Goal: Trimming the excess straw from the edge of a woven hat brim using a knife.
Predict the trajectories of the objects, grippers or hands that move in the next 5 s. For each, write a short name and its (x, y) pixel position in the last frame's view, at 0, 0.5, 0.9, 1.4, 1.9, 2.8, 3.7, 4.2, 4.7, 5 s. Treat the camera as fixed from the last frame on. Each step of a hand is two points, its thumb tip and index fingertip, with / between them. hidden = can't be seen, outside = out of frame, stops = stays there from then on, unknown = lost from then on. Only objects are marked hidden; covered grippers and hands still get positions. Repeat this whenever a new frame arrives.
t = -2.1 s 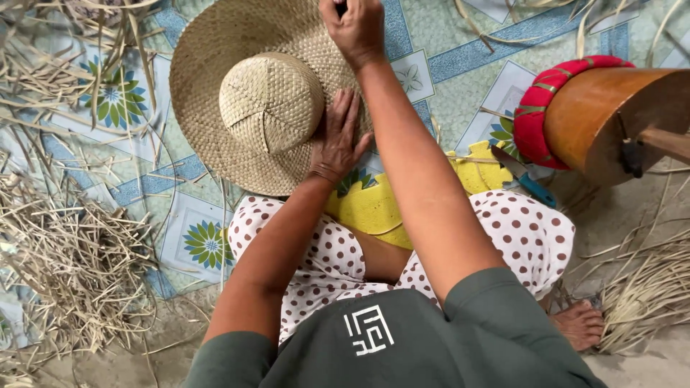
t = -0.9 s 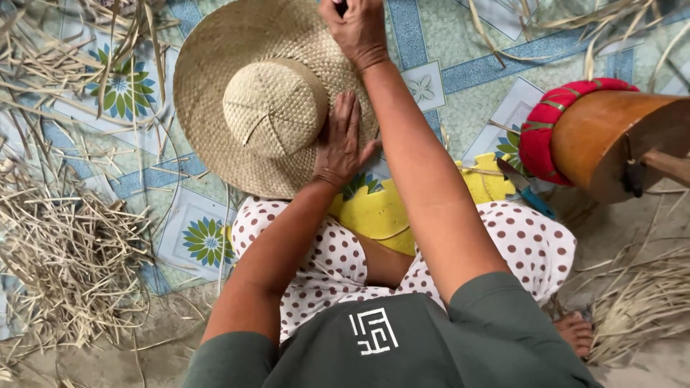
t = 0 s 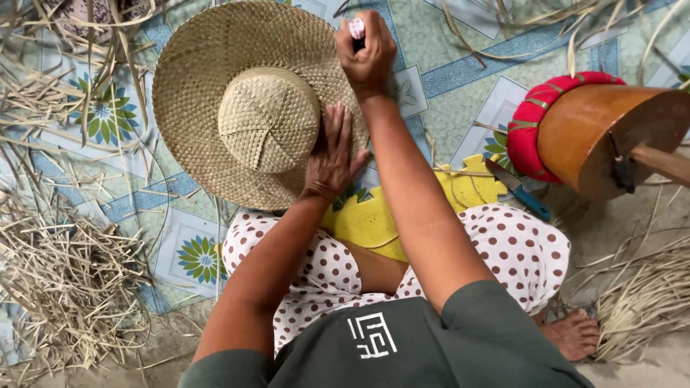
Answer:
woven straw hat: (264, 110) (267, 106) (261, 120) (261, 121) (275, 94) (273, 66) (276, 109) (275, 109) (285, 111) (285, 111)
dark bottle-like tool with pink dotted top: (358, 38) (361, 83) (364, 116) (334, 36) (385, 99) hidden (374, 73) (384, 103) (392, 131) (389, 67)
left hand: (368, 148)/(348, 112) (367, 156)/(353, 119) (360, 141)/(347, 113) (364, 145)/(347, 109) (351, 169)/(352, 148) (363, 137)/(349, 100) (374, 158)/(357, 122) (373, 162)/(358, 124) (380, 163)/(371, 127) (383, 159)/(369, 122)

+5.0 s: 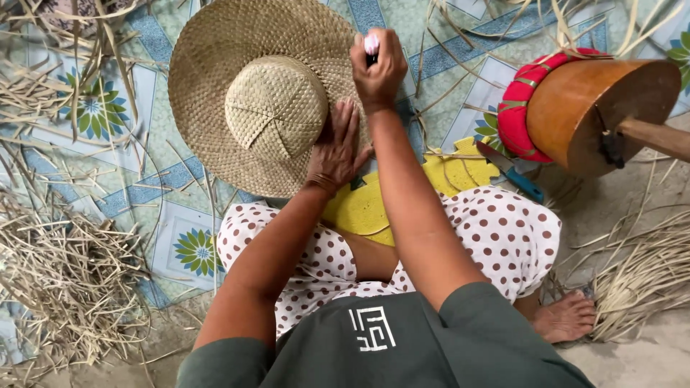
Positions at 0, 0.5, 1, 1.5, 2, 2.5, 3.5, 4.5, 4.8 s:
woven straw hat: (272, 101) (272, 99) (268, 101) (268, 100) (258, 104) (247, 88) (256, 113) (258, 106) (249, 109)
dark bottle-like tool with pink dotted top: (371, 53) (341, 13) (374, 114) (339, 16) (350, 81) (341, 75) (357, 115) (319, 25) (343, 101)
left hand: (371, 147)/(356, 110) (370, 151)/(357, 114) (365, 136)/(355, 103) (369, 140)/(352, 102) (354, 153)/(342, 122) (343, 125)/(330, 93) (357, 140)/(344, 109) (357, 138)/(345, 107) (353, 132)/(334, 99)
right hand: (364, 36)/(367, 41) (337, 2)/outside (363, 95)/(370, 98) (335, 3)/(340, 1) (340, 64)/(349, 65) (330, 59)/(337, 60) (348, 99)/(356, 103) (313, 17)/(320, 12) (330, 88)/(341, 86)

